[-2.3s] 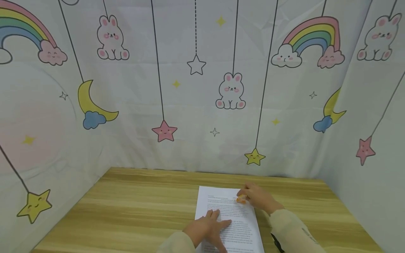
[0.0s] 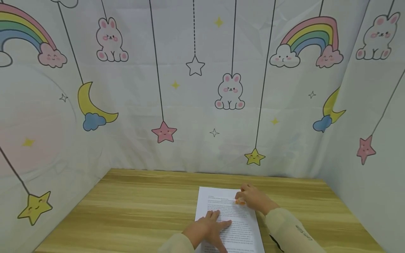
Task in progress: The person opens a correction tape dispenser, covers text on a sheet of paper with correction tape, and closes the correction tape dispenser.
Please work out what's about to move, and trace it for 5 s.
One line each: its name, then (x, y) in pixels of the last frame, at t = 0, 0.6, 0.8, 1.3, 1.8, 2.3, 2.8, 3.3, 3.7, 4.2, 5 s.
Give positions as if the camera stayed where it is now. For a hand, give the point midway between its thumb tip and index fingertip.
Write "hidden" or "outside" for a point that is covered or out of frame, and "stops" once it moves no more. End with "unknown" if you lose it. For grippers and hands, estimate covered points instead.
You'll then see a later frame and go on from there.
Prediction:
orange correction tape dispenser: (240, 202) (240, 200) (240, 201) (239, 201) (239, 201) (239, 201) (241, 202) (242, 202) (243, 202) (248, 202) (251, 202)
right hand: (235, 197) (234, 196) (234, 197) (233, 196) (233, 198) (233, 198) (236, 198) (236, 198) (239, 198) (241, 198) (245, 199)

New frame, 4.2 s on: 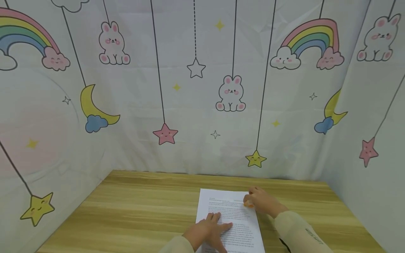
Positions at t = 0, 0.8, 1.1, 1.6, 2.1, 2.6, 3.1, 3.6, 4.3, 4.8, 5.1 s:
orange correction tape dispenser: (249, 204) (252, 205) (253, 198) (252, 200) (242, 201) (227, 203) (215, 203) (217, 201) stops
right hand: (243, 200) (246, 202) (250, 194) (247, 197) (239, 197) (224, 199) (212, 199) (214, 197) stops

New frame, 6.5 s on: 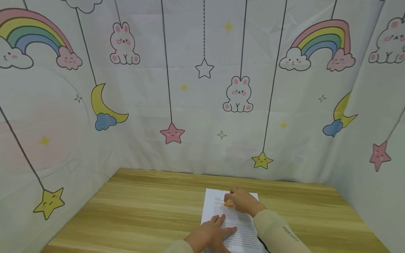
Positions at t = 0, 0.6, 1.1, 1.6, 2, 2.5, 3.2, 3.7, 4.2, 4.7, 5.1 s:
orange correction tape dispenser: (229, 204) (232, 204) (234, 205) (236, 205) (238, 205) (239, 205) (237, 206) (229, 206) (220, 204) stops
right hand: (225, 201) (229, 201) (230, 201) (232, 202) (234, 202) (234, 202) (233, 202) (226, 202) (219, 200) (218, 200) (215, 201)

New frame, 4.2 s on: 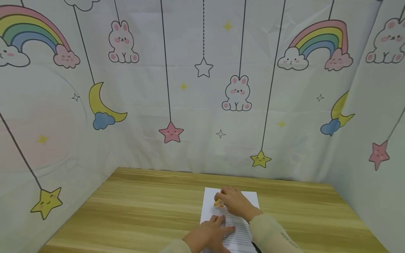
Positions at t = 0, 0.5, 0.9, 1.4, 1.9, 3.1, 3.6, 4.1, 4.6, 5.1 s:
orange correction tape dispenser: (219, 203) (219, 203) (218, 204) (219, 205) (220, 205) (226, 205) (228, 204) (240, 198) (248, 204) (246, 206)
right hand: (217, 199) (217, 199) (214, 200) (214, 201) (216, 201) (222, 202) (225, 199) (238, 194) (245, 199) (243, 202)

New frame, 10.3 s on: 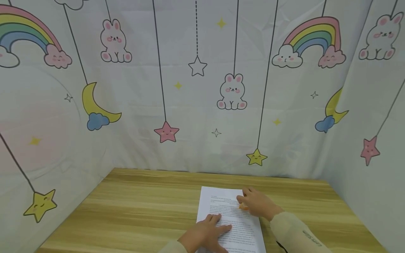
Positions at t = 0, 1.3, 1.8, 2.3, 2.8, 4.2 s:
orange correction tape dispenser: (244, 207) (252, 206) (254, 206) (255, 203) (243, 201) (224, 204)
right hand: (238, 202) (246, 202) (251, 203) (253, 197) (240, 196) (221, 199)

